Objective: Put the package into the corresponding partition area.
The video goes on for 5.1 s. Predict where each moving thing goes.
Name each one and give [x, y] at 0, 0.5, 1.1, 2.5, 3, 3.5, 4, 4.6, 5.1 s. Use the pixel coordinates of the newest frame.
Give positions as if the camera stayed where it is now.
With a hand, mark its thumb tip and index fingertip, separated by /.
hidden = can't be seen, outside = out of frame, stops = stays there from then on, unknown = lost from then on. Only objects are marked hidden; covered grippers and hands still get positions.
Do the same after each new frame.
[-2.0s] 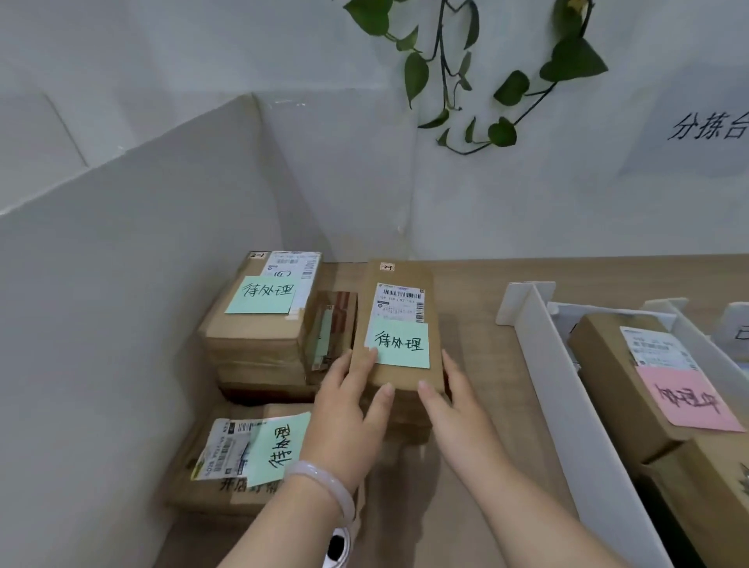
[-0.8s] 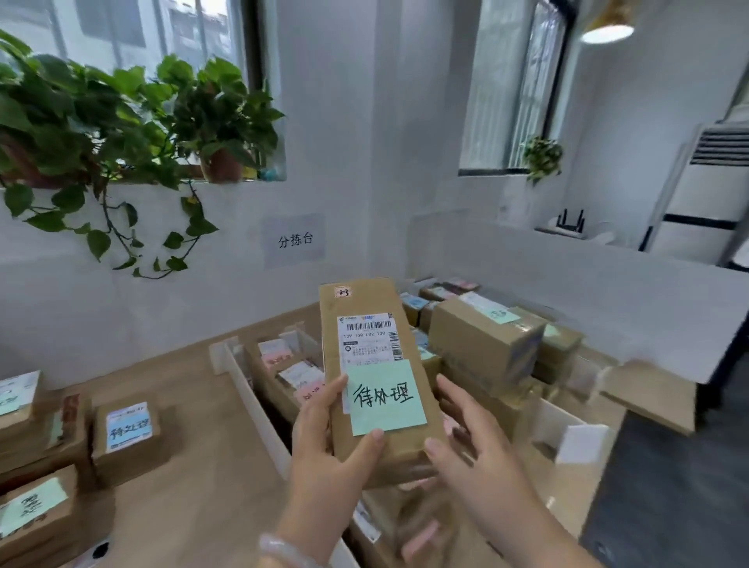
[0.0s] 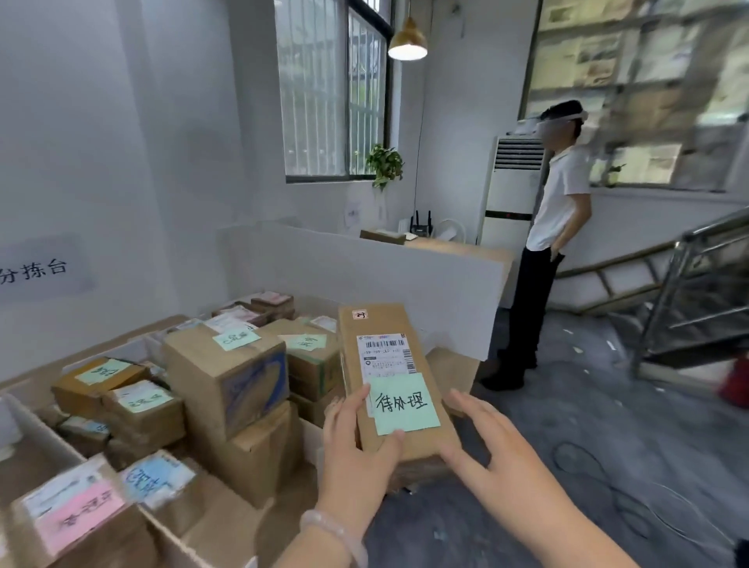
long cardboard box with green note: [392, 386] [431, 356] [383, 328] [326, 313] stops
left hand: [400, 432]/[379, 387] [436, 378]/[419, 348] [392, 331]/[376, 315] [335, 304]/[316, 287] [269, 464]/[207, 453] outside unknown
right hand: [440, 443]/[450, 382] [454, 382]/[459, 347] [404, 333]/[405, 310] [355, 304]/[341, 282] [303, 440]/[253, 397] outside outside outside outside

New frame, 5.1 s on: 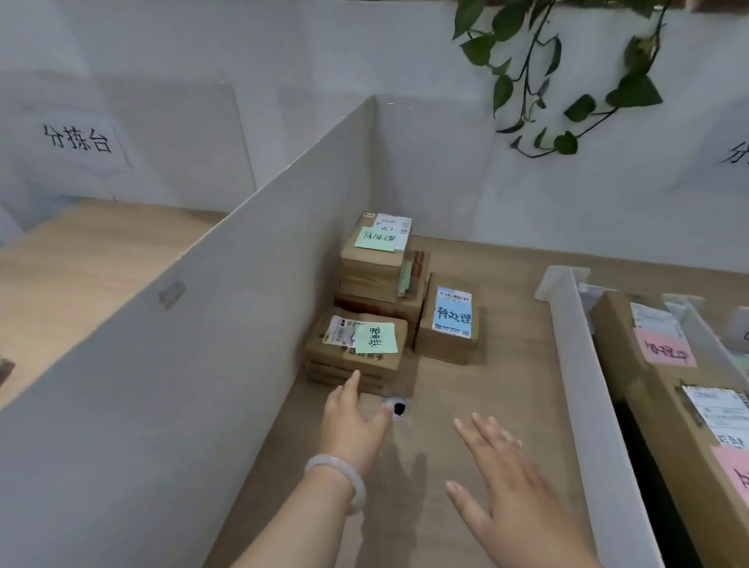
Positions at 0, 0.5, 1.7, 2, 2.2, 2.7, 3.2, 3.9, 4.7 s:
worn flat cardboard box with green note: [357, 345] [357, 348] [430, 397] [623, 492] outside hidden hidden hidden hidden
left hand: [388, 401]/[357, 367] [373, 359]/[324, 339] [434, 457]/[394, 367] outside/[616, 476] outside unknown
right hand: [451, 480]/[461, 402] [431, 404]/[439, 364] [478, 452]/[494, 410] outside unknown

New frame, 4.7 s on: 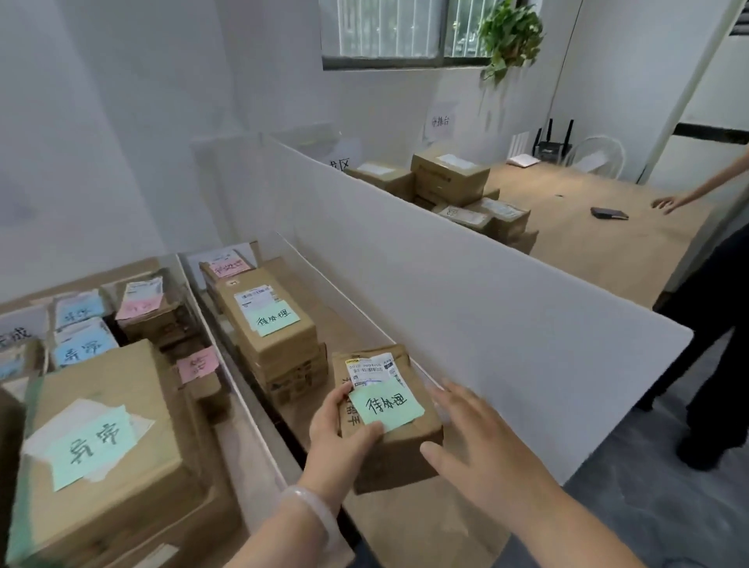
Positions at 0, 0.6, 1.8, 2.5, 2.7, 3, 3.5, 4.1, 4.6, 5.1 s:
worn flat cardboard box with green note: [384, 408] [373, 371] [353, 338] stops
left hand: [380, 425]/[356, 382] [381, 380]/[355, 354] [375, 370]/[355, 339] outside outside unknown
right hand: [429, 445]/[427, 379] [399, 375]/[394, 339] [399, 365]/[390, 329] outside/[138, 492] outside unknown

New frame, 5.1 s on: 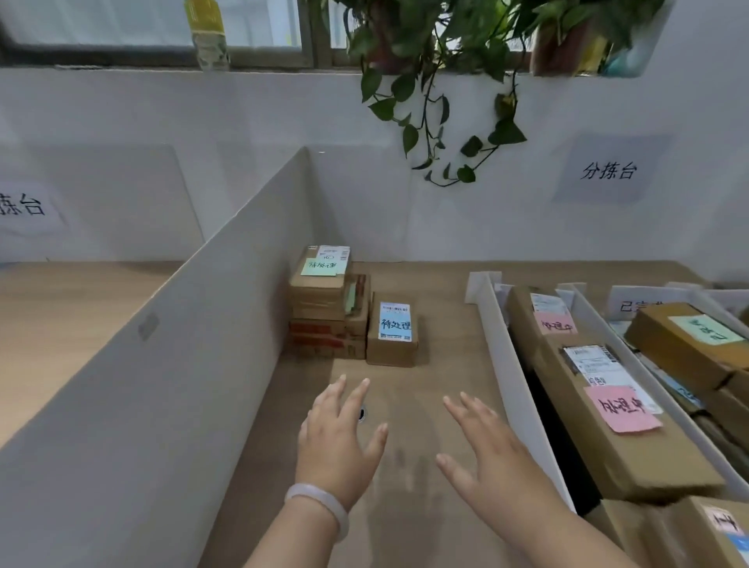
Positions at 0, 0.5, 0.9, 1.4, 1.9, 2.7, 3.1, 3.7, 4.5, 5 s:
small cardboard box with blue label: [393, 329] [393, 329] [394, 330] [405, 357] [530, 406] hidden hidden hidden outside outside
left hand: [385, 416]/[366, 370] [391, 359]/[379, 333] [390, 355]/[381, 334] [396, 372]/[383, 344] [522, 472]/[498, 395] unknown
right hand: [437, 449]/[446, 390] [417, 357]/[423, 333] [412, 351]/[412, 333] [423, 380]/[434, 357] [569, 481]/[599, 432] unknown

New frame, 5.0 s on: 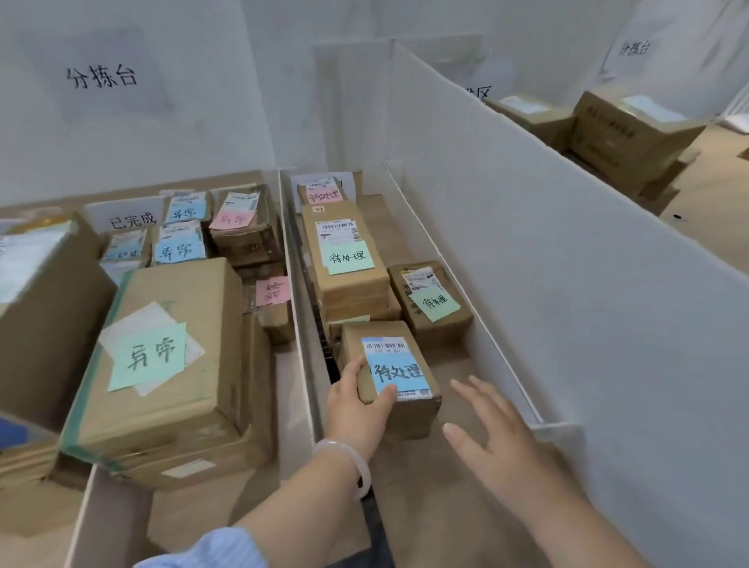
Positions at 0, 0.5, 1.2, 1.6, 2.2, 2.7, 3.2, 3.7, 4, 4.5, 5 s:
small cardboard box with blue label: [392, 375] [389, 390] [378, 383] stops
left hand: [389, 382]/[364, 351] [379, 393]/[358, 350] outside unknown
right hand: [446, 422]/[449, 375] [407, 421]/[410, 368] outside unknown

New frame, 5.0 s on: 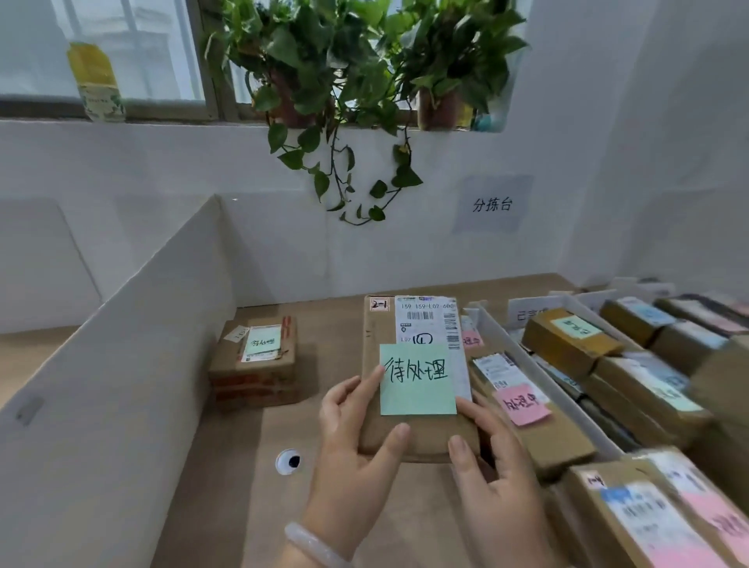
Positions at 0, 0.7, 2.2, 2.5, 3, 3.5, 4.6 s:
taped cardboard box with green note: [415, 377] outside outside outside outside outside hidden
left hand: [409, 436]/[385, 370] outside outside outside outside outside unknown

